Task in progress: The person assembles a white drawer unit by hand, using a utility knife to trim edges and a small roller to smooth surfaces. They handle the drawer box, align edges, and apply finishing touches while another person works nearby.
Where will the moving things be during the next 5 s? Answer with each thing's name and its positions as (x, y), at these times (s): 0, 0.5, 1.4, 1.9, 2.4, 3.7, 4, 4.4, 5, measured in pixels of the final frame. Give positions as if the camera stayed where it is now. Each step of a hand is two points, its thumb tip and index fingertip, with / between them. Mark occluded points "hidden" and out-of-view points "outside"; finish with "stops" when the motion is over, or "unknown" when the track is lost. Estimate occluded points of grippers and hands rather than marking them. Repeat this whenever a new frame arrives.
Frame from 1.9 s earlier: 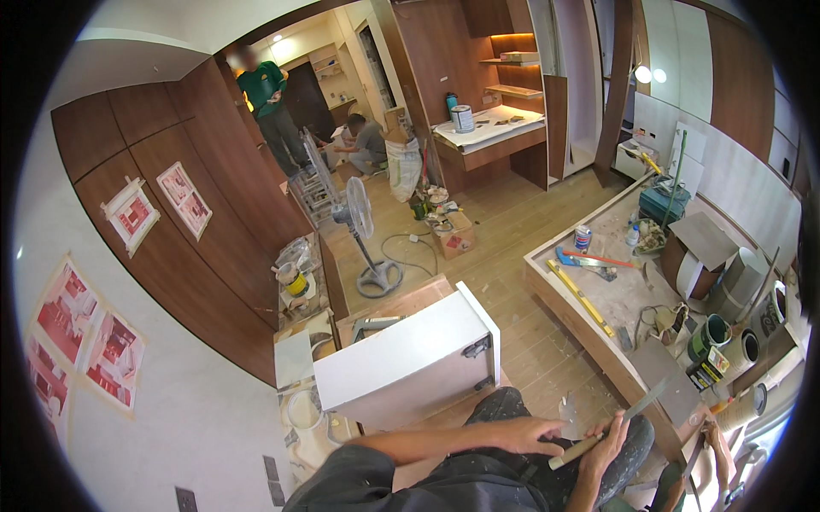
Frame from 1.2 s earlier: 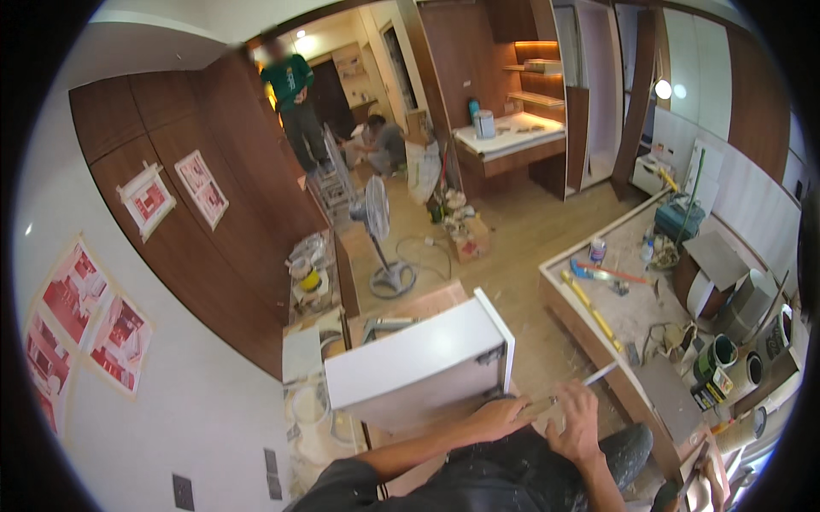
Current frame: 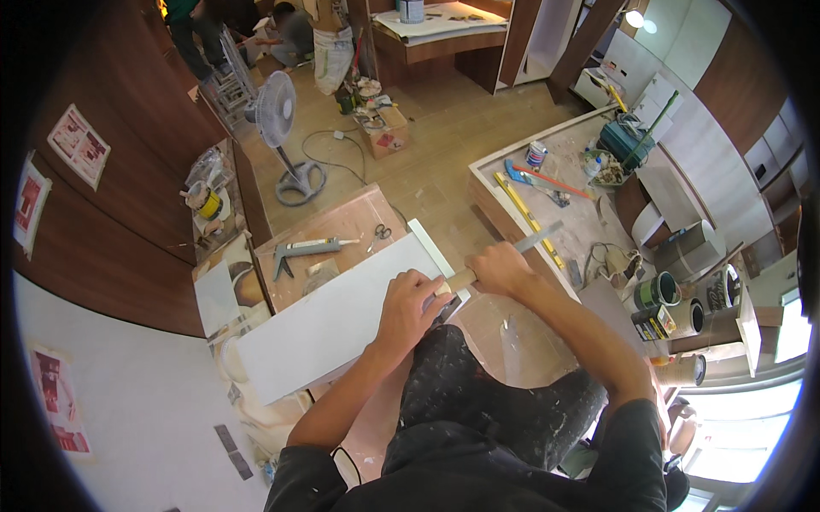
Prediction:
metal file with wooden handle: (497, 260) (463, 214) (495, 261) (456, 207) (461, 211) (508, 273) (505, 274) (485, 236) (476, 239)
left hand: (447, 296)/(441, 278) (414, 251)/(404, 238) (444, 304)/(436, 292) (408, 251)/(399, 243) (409, 251)/(400, 241) (458, 315)/(449, 301) (456, 315)/(447, 305) (434, 278)/(424, 269) (424, 282)/(413, 273)
right hand: (478, 279)/(480, 271) (448, 231)/(449, 230) (477, 280)/(480, 276) (441, 229)/(445, 227) (445, 231)/(447, 228) (487, 289)/(489, 284) (486, 289)/(486, 284) (467, 254)/(469, 252) (458, 255)/(463, 253)

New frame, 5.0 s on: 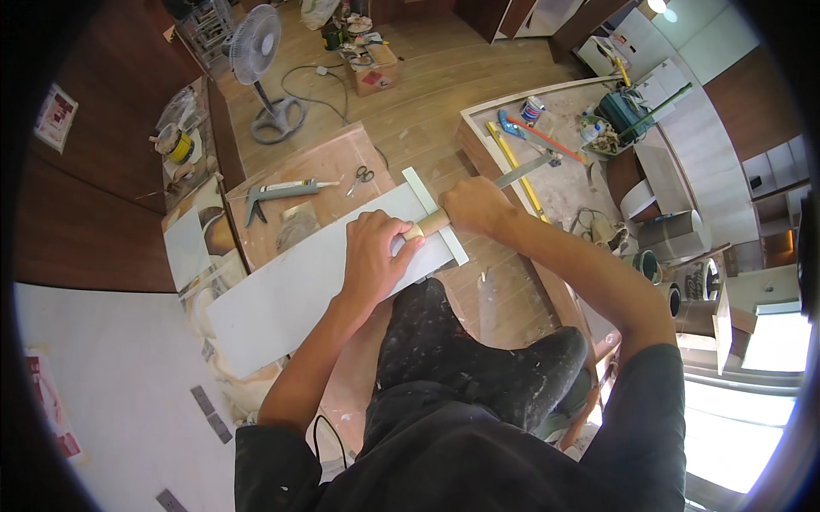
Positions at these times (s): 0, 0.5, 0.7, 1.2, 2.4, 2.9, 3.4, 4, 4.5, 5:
metal file with wooden handle: (478, 197) (451, 153) (466, 185) (477, 192) (479, 191) (458, 170) (518, 249) (483, 201) (453, 155) (455, 157)
left hand: (418, 241)/(406, 229) (394, 197)/(381, 187) (405, 222)/(392, 210) (415, 232)/(404, 220) (423, 233)/(413, 222) (403, 204)/(392, 194) (464, 300)/(458, 291) (425, 246)/(419, 235) (402, 197)/(393, 188) (406, 200)/(393, 190)
right hand: (454, 211)/(459, 209) (430, 171)/(434, 171) (444, 193)/(447, 192) (454, 208)/(456, 206) (455, 207)/(458, 202) (438, 178)/(441, 176) (491, 261)/(494, 257) (456, 216)/(459, 214) (437, 172)/(437, 170) (440, 173)/(441, 172)

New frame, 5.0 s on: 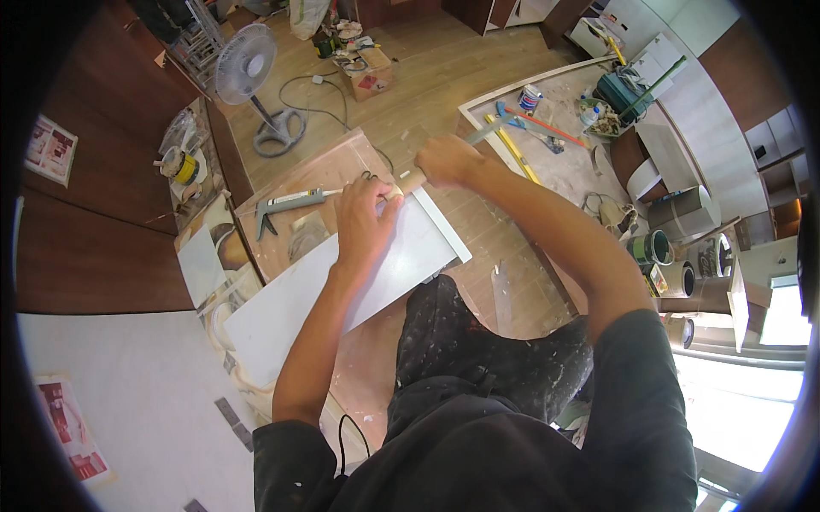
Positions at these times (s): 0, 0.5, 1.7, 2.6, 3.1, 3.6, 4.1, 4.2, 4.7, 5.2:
metal file with wooden handle: (447, 157) (450, 163) (467, 182) (589, 347) (565, 411) (565, 412) (565, 411) (566, 413) (564, 412) (560, 407)
left hand: (403, 204)/(390, 196) (401, 208)/(391, 201) (412, 229)/(406, 219) (419, 237)/(413, 208) (375, 150)/(374, 153) (382, 155)/(378, 155) (383, 155)/(374, 151) (402, 177)/(388, 153) (446, 276)/(452, 238) (430, 229)/(426, 228)
right hand: (435, 174)/(436, 173) (433, 179)/(435, 176) (449, 200)/(450, 198) (566, 346)/(569, 341) (566, 393)/(565, 404) (567, 394)/(565, 408) (569, 393)/(566, 406) (569, 394)/(566, 407) (567, 393)/(564, 406) (557, 394)/(560, 394)

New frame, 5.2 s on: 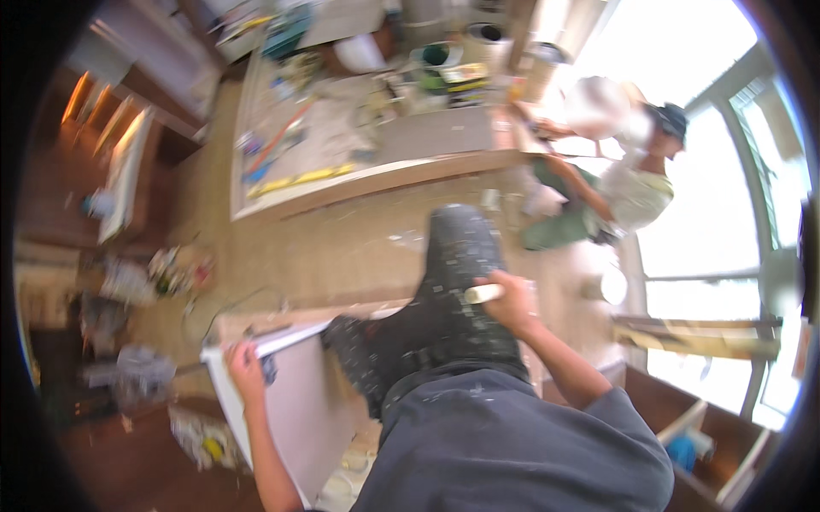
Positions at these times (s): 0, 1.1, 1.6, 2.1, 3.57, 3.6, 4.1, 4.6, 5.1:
metal file with wooden handle: (504, 293) (501, 298) (502, 296) (506, 293) (436, 201) (421, 192) (409, 142) (382, 108) (383, 106)
left hand: (252, 347)/(253, 347) (199, 343)/(202, 344) (199, 341)/(199, 344) (204, 342)/(202, 337) (257, 355)/(242, 336) (258, 355)/(240, 336) (271, 341)/(235, 364) (267, 345)/(245, 358) (264, 337)/(241, 350)
right hand: (484, 290)/(486, 287) (475, 285)/(488, 290) (477, 284)/(489, 289) (479, 281)/(489, 286) (413, 207)/(421, 201) (401, 204)/(406, 197) (390, 156)/(399, 150) (372, 122)/(384, 114) (375, 124)/(386, 115)

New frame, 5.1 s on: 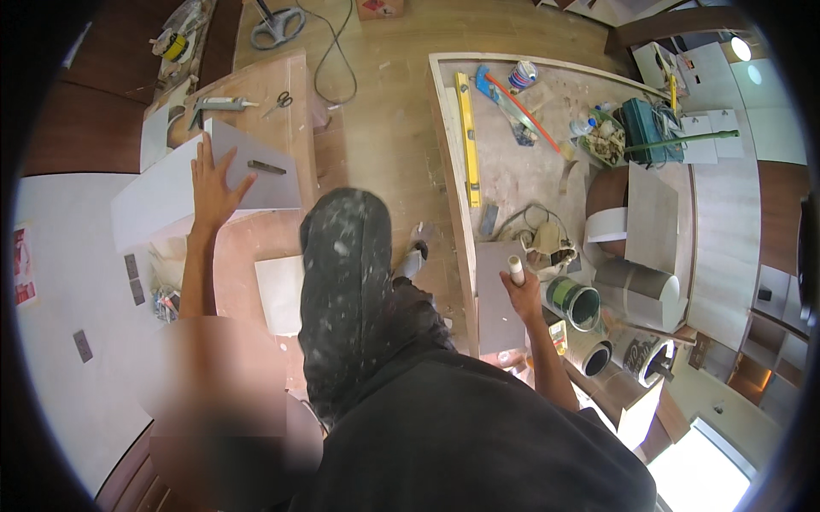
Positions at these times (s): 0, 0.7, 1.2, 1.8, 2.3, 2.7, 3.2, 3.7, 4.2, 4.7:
white drawer box: (201, 183) (201, 183) (201, 183) (201, 183) (201, 183) (201, 183) (192, 198) (189, 273) (214, 290) (219, 287)
metal file with wooden handle: (520, 282) (487, 312) (467, 330) (480, 220) (365, 58) (256, 91) (250, 105) (169, 212) (207, 316) (209, 316)
left hand: (249, 174)/(231, 146) (230, 126)/(222, 116) (223, 132)/(217, 125) (212, 152)/(190, 144) (222, 237)/(230, 239) (269, 188)/(232, 217) (264, 192)/(252, 214) (235, 270)/(244, 272) (288, 306)/(284, 284) (307, 311)/(303, 288)
right hand: (501, 272)/(510, 282) (475, 368)/(481, 373) (453, 321)/(461, 327) (462, 219)/(470, 229) (350, 75)/(354, 72) (257, 115)/(242, 111) (262, 132)/(249, 130) (186, 239)/(177, 220) (234, 337)/(216, 319) (228, 331)/(220, 326)

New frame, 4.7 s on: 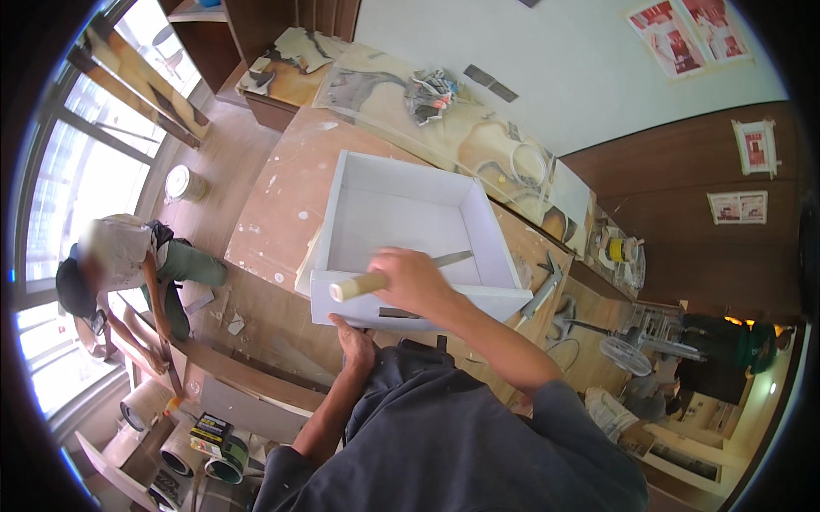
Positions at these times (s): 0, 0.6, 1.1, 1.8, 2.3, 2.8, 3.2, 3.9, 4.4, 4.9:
white drawer box: (410, 237) (395, 244) (403, 243) (392, 272) (380, 277) stops
metal file with wooden handle: (404, 274) (515, 316) (525, 312) (494, 350) (472, 358) (470, 360) (492, 344) (475, 288) stops
left hand: (328, 316)/(346, 304) (308, 314)/(324, 302) (314, 322)/(338, 307) (320, 333)/(338, 326) (313, 333)/(330, 331) (312, 338)/(329, 335) (266, 333)/(284, 332) (323, 255)/(312, 257) stops
right hand: (374, 286)/(384, 272) (494, 323)/(497, 313) (502, 312)/(507, 306) (471, 360)/(477, 352) (455, 362)/(459, 351) (456, 361)/(457, 355) (479, 336)/(480, 338) (464, 276)/(471, 279) stops

